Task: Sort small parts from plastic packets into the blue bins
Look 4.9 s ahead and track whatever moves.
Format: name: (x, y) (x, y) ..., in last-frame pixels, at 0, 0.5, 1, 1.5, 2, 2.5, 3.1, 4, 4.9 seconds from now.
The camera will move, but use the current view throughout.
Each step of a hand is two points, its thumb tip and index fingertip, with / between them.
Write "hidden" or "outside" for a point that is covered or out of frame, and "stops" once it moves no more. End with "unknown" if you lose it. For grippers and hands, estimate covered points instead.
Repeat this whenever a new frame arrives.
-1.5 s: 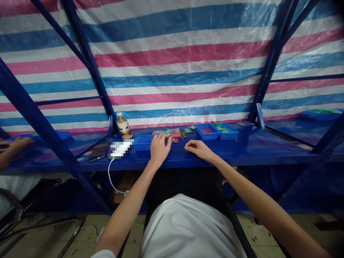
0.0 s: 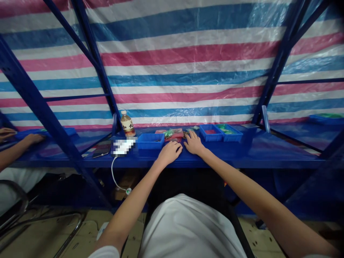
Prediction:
left hand: (182, 148)/(182, 149) (182, 147)/(181, 149) (181, 147)/(181, 149) (182, 147)/(181, 148) (185, 146)/(182, 152) (185, 148)/(184, 151) (187, 151)/(185, 150) (186, 151)/(184, 150) (170, 136)/(169, 139)
right hand: (184, 142)/(185, 135) (186, 139)/(185, 138) (189, 139)/(186, 138) (189, 139)/(185, 137) (187, 148)/(182, 141) (185, 149)/(182, 143) (187, 149)/(186, 152) stops

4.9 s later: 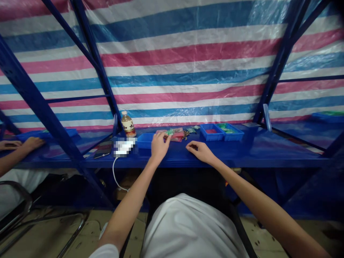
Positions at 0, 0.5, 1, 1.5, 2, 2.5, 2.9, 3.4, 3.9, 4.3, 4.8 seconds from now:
pink plastic packet: (177, 135) (177, 135) (177, 135) (177, 135) (177, 135) (177, 135) (180, 132) (183, 127) (190, 132) (188, 139) (187, 140)
left hand: (171, 136)/(170, 139) (160, 137)/(159, 140) (182, 145)/(186, 139) (186, 143)/(185, 140) (185, 140)/(185, 139) (186, 142)/(184, 137) (184, 140)/(183, 134) (181, 135)/(184, 123) (183, 136)/(182, 129) (188, 143)/(183, 132) (188, 144)/(185, 140)
right hand: (188, 148)/(187, 149) (188, 148)/(187, 150) (188, 148)/(186, 151) (188, 148)/(187, 151) (187, 149)/(186, 152) (187, 149)/(186, 152) (187, 149)/(186, 151) (187, 149)/(186, 151) (192, 140)/(194, 136) (190, 145)/(189, 143) (190, 145)/(188, 141)

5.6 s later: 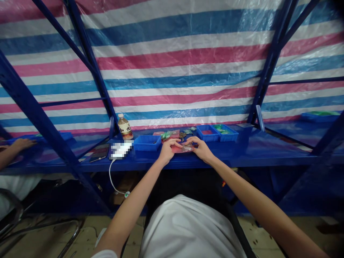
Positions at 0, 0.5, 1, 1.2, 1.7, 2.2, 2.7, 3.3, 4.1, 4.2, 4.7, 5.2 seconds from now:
pink plastic packet: (180, 147) (182, 144) (182, 144) (183, 142) (182, 150) (180, 153) (180, 152) (182, 139) (192, 123) (194, 123) (206, 128) (207, 128)
left hand: (182, 148)/(182, 147) (183, 145)/(181, 140) (184, 146)/(180, 138) (185, 147)/(184, 141) (182, 148)/(189, 149) (178, 151)/(179, 155) (177, 149)/(176, 154) (183, 143)/(181, 142) (191, 126)/(189, 127) (193, 126)/(191, 128) (203, 127)/(203, 126) (201, 126)/(203, 125)
right hand: (187, 147)/(185, 145) (186, 145)/(185, 144) (184, 150)/(181, 146) (185, 149)/(182, 143) (184, 151)/(181, 147) (184, 154)/(179, 147) (183, 154)/(179, 146) (185, 145)/(185, 144) (190, 141)/(188, 139) (190, 142)/(188, 139) (189, 145)/(187, 150) (189, 147)/(185, 148)

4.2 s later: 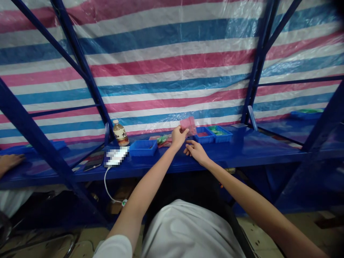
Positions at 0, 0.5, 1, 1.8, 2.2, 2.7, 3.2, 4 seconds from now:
pink plastic packet: (188, 126) (200, 130) (201, 130) (204, 131) (204, 133) (205, 133) (204, 133) (202, 133)
left hand: (188, 129)/(186, 131) (198, 129)/(197, 129) (196, 128)/(198, 128) (201, 130)/(202, 129) (203, 129)/(201, 130) (204, 137)/(204, 135) (210, 133)/(206, 133) (174, 145)/(174, 143)
right hand: (186, 145)/(184, 142) (185, 149)/(183, 154) (185, 150)/(181, 151) (183, 151)/(180, 153) (184, 153)/(179, 148) (184, 153)/(178, 148) (184, 152)/(178, 148) (182, 151)/(180, 154)

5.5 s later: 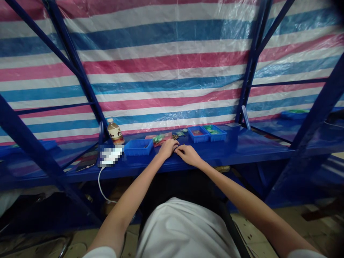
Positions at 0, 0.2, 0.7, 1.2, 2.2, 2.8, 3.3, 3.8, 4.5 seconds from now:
left hand: (177, 146)/(179, 145) (176, 148)/(180, 146) (176, 151)/(179, 147) (178, 154)/(180, 151) (177, 152)/(181, 146) (177, 151)/(177, 150) (176, 149)/(176, 151) (175, 147)/(175, 152) (175, 148)/(174, 153)

